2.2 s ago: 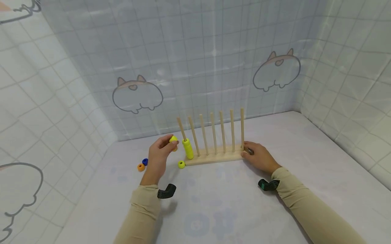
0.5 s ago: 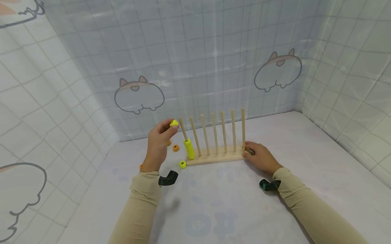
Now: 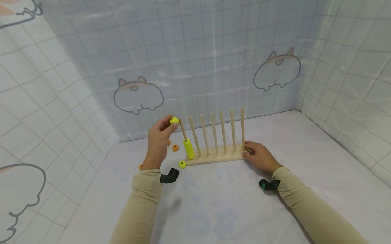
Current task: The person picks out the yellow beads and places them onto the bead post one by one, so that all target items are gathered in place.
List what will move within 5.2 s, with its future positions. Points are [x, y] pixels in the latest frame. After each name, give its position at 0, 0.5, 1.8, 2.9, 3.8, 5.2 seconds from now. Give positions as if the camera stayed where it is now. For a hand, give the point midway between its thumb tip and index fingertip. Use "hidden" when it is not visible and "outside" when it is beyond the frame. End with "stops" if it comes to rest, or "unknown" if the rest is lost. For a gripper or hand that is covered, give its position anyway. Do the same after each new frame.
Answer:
yellow bead: [174, 121] [175, 117] [178, 117] [181, 126] [186, 138] [186, 138]
left hand: [169, 119] [170, 116] [173, 116] [172, 120] [165, 138] [168, 155]

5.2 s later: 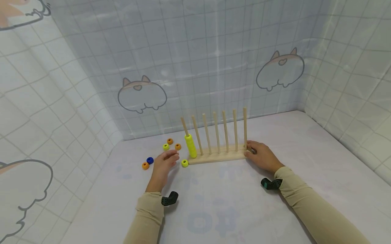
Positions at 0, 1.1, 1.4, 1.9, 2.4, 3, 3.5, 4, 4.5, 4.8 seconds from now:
yellow bead: [185, 163] [184, 162] [184, 163] [185, 162] [184, 162] [182, 161] [182, 160] [179, 155] [177, 149] [176, 146]
left hand: [171, 154] [180, 163] [180, 164] [180, 164] [180, 163] [177, 163] [177, 161] [174, 156] [172, 150] [171, 147]

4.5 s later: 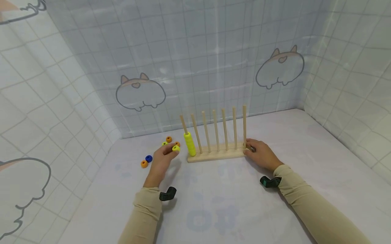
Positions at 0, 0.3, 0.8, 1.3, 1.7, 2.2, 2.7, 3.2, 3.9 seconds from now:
yellow bead: [176, 148] [176, 144] [175, 141] [174, 136] [175, 134] [176, 129] [178, 125] [179, 121] [178, 115]
left hand: [171, 148] [170, 145] [170, 142] [169, 136] [170, 133] [170, 128] [173, 124] [173, 121] [172, 114]

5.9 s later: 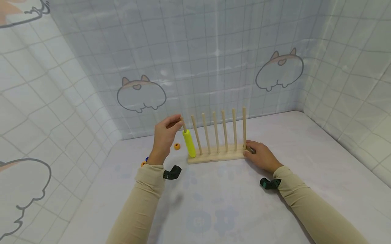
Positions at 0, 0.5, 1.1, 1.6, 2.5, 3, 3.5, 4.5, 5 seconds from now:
left hand: [176, 119] [171, 123] [166, 131] [164, 135] [161, 139] [158, 140] [153, 141] [156, 144] [159, 146]

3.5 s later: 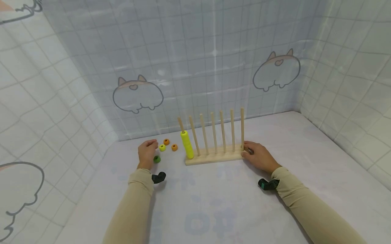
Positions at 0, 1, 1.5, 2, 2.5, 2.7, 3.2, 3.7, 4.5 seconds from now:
left hand: [150, 142] [153, 145] [156, 147] [155, 147] [155, 148] [155, 148] [154, 147] stops

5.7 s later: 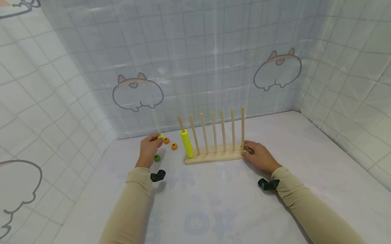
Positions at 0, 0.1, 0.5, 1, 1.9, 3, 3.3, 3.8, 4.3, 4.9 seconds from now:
yellow bead: [161, 137] [162, 136] [164, 134] [163, 128] [168, 121] [173, 115] [174, 114] [177, 114] [178, 115] [179, 118]
left hand: [155, 137] [156, 136] [157, 132] [156, 127] [163, 120] [168, 114] [169, 114] [172, 113] [174, 115] [174, 116]

